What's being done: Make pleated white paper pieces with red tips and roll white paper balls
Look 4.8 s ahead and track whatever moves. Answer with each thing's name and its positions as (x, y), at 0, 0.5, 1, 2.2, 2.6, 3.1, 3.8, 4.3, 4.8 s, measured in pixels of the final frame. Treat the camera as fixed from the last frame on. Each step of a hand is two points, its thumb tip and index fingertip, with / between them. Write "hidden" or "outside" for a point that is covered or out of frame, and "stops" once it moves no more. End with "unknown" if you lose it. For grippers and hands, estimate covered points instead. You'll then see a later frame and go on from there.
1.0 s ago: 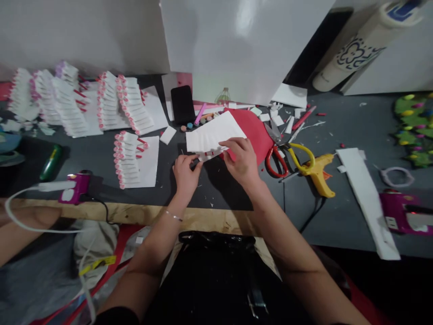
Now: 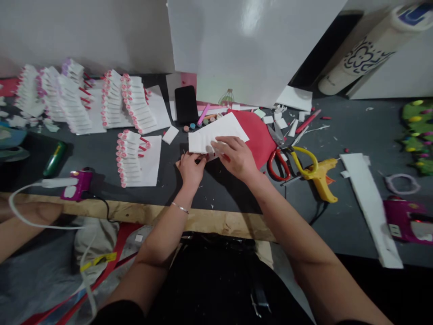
pleated white paper piece: (216, 134) (215, 136) (214, 136) (216, 146) (218, 149) (205, 168) (186, 175) (191, 177) (154, 169)
left hand: (204, 157)/(204, 158) (181, 160)/(185, 156) (178, 193)/(181, 202) (175, 202)/(180, 197) (176, 200)/(180, 196) (168, 204)/(175, 199) (184, 220)/(186, 214) (184, 216)/(187, 212) (154, 211)/(152, 211)
right hand: (220, 152)/(211, 148) (241, 148)/(237, 144) (230, 119)/(230, 117) (235, 138)/(238, 135) (235, 178)/(240, 173) (216, 204)/(226, 200) (212, 208)/(205, 198) (232, 204)/(225, 193) (202, 208)/(195, 193)

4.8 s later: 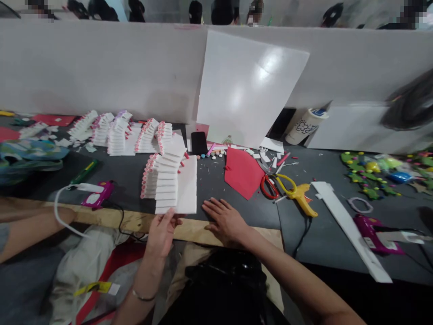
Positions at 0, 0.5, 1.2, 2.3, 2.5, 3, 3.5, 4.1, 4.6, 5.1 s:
pleated white paper piece: (176, 181) (198, 183) (191, 179) stops
red paper sheet: (243, 172) (243, 172) (247, 170) (319, 148) (310, 149) (307, 150) (327, 139) (327, 139) (327, 139) (316, 150)
folded thin white paper sheet: (272, 144) (272, 144) (272, 144) (272, 144) (272, 144) (272, 144) hidden hidden (287, 130) (247, 182)
large glossy white board: (246, 88) (246, 88) (246, 88) (246, 88) (246, 88) (246, 88) (246, 88) (240, 80) (235, 75) (240, 79)
left hand: (177, 208)/(173, 211) (198, 203)/(196, 204) (182, 215)/(184, 210) (224, 166)/(225, 159) (226, 161)/(224, 152) (230, 160)/(228, 152) (233, 163)/(232, 155) (240, 152)/(241, 140) (244, 141)/(243, 130) (247, 165)/(240, 164)
right hand: (210, 220)/(206, 206) (246, 195)/(241, 192) (245, 188)/(244, 189) (354, 153)/(348, 155) (340, 152)/(333, 154) (311, 153)/(312, 152) (262, 141)/(258, 133) (263, 136)/(260, 138) (297, 122)/(289, 125) (290, 160)/(294, 156)

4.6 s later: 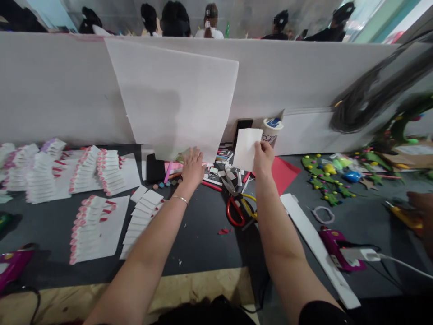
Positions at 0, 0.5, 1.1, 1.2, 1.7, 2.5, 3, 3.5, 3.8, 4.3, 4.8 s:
red paper sheet: (284, 172) (276, 171) (216, 183) (211, 190) (211, 200) stops
folded thin white paper sheet: (247, 149) (204, 227) (185, 270) (182, 275) (177, 274) (180, 269) (189, 263) (201, 216) (202, 222) (207, 226) (212, 221)
long white paper strip: (317, 247) (317, 247) (317, 247) (317, 247) (307, 233) (281, 213) (254, 175) (213, 178) stops
red and yellow handled scissors: (238, 204) (238, 204) (238, 204) (238, 204) (238, 204) (238, 204) (238, 204) (240, 207) (237, 210) (262, 201) (269, 202)
large glossy white board: (176, 99) (174, 117) stops
left hand: (205, 165)/(204, 153) (200, 208)/(198, 201) (178, 255)/(175, 244) (175, 258)/(171, 247) (171, 256)/(168, 245) (163, 254)/(165, 247) (167, 244)/(176, 239) (178, 208)/(187, 198) (187, 214)/(184, 202) (187, 215)/(189, 214) (185, 216)/(188, 218)
right hand: (254, 142)/(248, 144) (255, 181)/(259, 174) (210, 192)/(212, 188) (218, 201)/(221, 191) (305, 258)/(317, 256) (284, 227)/(298, 221) (266, 198)/(271, 186) (239, 214)/(240, 208) (239, 211)/(241, 203) (262, 205)/(261, 199) (225, 215)/(225, 203)

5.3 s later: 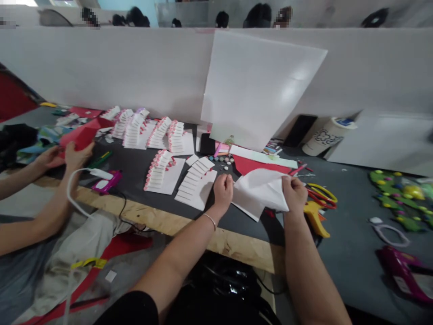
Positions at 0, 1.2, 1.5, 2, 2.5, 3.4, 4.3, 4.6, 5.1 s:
folded thin white paper sheet: (262, 190) (306, 181) (280, 186) (265, 190) (268, 211) (258, 185) (251, 212) (248, 210) (370, 249)
small white rectangular card: (248, 207) (257, 156) stops
left hand: (230, 177)/(232, 186) (249, 159)/(248, 151) (249, 176)/(252, 188) (239, 182)/(242, 193) (254, 194)/(248, 179) (236, 179)/(236, 185) (220, 202)/(216, 188) (215, 202)/(210, 190) (232, 166)/(231, 164)
right hand: (282, 177)/(280, 184) (318, 177)/(300, 173) (289, 179)/(279, 177) (274, 184)/(268, 185) unknown

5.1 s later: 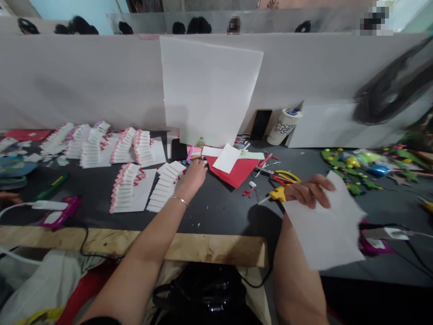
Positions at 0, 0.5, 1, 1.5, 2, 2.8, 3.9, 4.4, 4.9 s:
folded thin white paper sheet: (328, 224) (350, 219) (303, 209) (233, 181) (225, 201) (221, 271) (200, 212) (198, 208) (197, 210)
left hand: (205, 170)/(204, 168) (203, 167)/(206, 166) (208, 168)/(210, 165) (204, 178)/(207, 174) (203, 204)/(200, 205) (193, 258)/(197, 258) (195, 211)/(204, 207) stops
right hand: (323, 183)/(295, 182) (316, 178)/(303, 173) (284, 174)/(269, 174) (248, 174)/(244, 172) (238, 196)/(235, 194) (252, 238)/(257, 212) (278, 180)/(277, 178) unknown

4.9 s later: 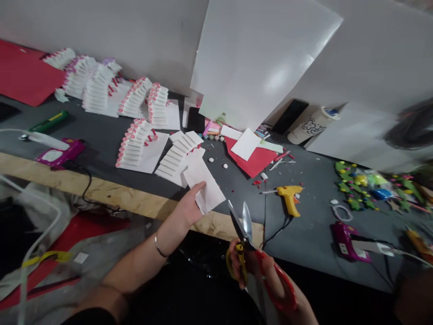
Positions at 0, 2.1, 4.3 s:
folded thin white paper sheet: (204, 185) (218, 193) (223, 193)
left hand: (206, 184)/(211, 182) (225, 206)/(222, 194) (233, 205)/(227, 195)

